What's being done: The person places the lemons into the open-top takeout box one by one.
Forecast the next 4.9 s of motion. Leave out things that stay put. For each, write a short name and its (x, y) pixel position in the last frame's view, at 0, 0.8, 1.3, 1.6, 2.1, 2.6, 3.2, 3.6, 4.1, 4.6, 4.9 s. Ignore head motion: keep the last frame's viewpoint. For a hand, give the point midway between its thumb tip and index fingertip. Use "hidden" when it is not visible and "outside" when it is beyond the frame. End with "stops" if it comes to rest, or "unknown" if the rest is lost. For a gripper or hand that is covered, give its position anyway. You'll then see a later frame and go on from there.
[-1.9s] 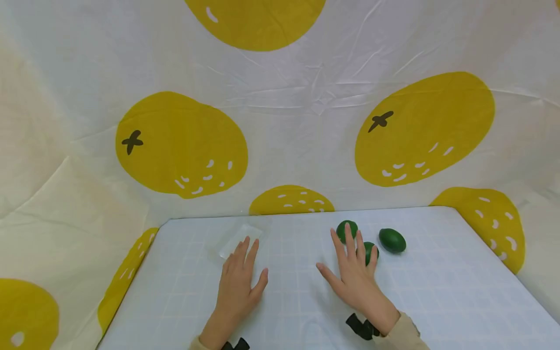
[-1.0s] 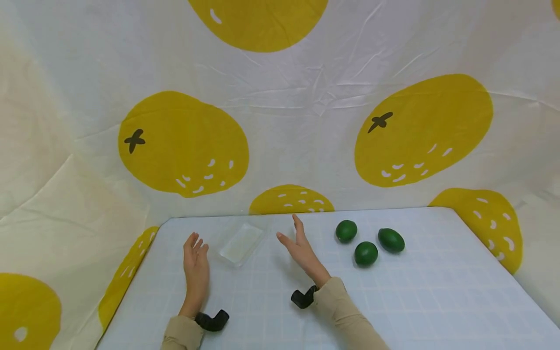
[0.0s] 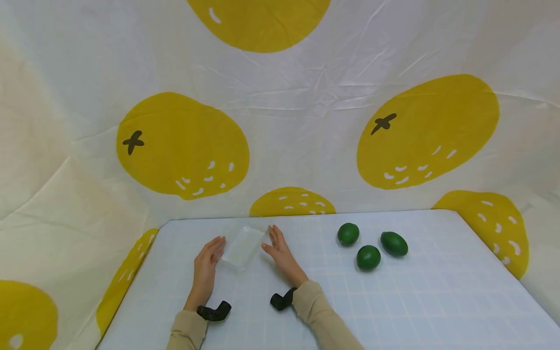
clear plastic takeout box: (242, 245) (251, 251) (260, 253) (267, 255) (279, 260) (292, 262) (301, 257) stops
left hand: (214, 243) (226, 247) (235, 252) (242, 254) (255, 259) (271, 264) (282, 260) (282, 260) (281, 260) (277, 258) (282, 262)
right hand: (267, 236) (274, 241) (283, 243) (289, 244) (307, 242) (319, 242) (324, 238) (325, 238) (326, 238) (334, 254) (351, 251)

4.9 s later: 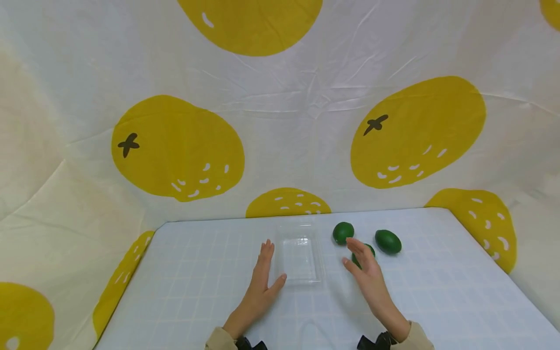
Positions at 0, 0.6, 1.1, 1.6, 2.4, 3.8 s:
green lemon: (363, 256) (363, 256) (363, 256) (362, 256) (356, 248) (293, 239)
right hand: (346, 249) (372, 245) (364, 253) (359, 258) (354, 250) (287, 240)

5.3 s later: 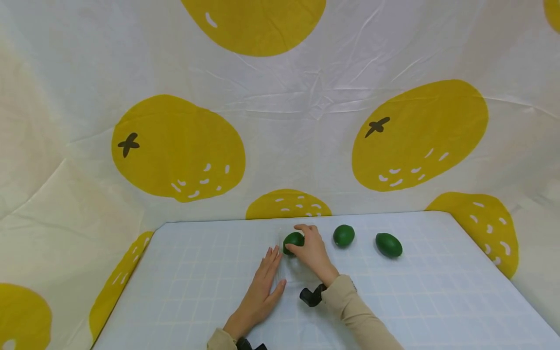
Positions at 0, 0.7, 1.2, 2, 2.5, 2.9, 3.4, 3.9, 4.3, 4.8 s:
green lemon: (344, 235) (344, 235) (344, 235) (346, 237) (347, 239) (347, 236) (342, 231) (327, 235) (313, 245) (309, 254)
right hand: (290, 238) (315, 220) (336, 223) (343, 237) (344, 238) (346, 234) (341, 229) (325, 236) (309, 247) (304, 258)

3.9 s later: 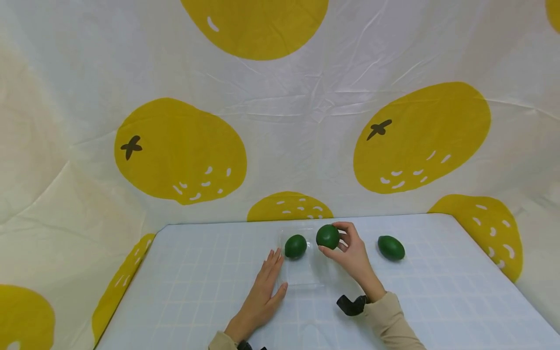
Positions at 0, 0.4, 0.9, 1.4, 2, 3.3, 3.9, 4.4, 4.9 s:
green lemon: (328, 237) (314, 248) (310, 257) (310, 261) stops
right hand: (327, 238) (311, 250) (305, 261) (306, 265) (305, 265) (358, 230) (391, 244) (393, 250) (389, 251)

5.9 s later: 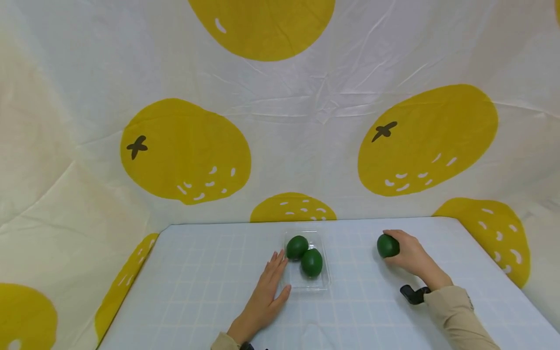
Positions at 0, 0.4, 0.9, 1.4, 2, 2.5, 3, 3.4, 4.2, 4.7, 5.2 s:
green lemon: (388, 246) (378, 242) (357, 240) (340, 241) (315, 250) (303, 262) (299, 269) stops
right hand: (385, 248) (375, 243) (355, 242) (336, 243) (310, 252) (297, 265) (293, 272) (292, 274) (293, 273) stops

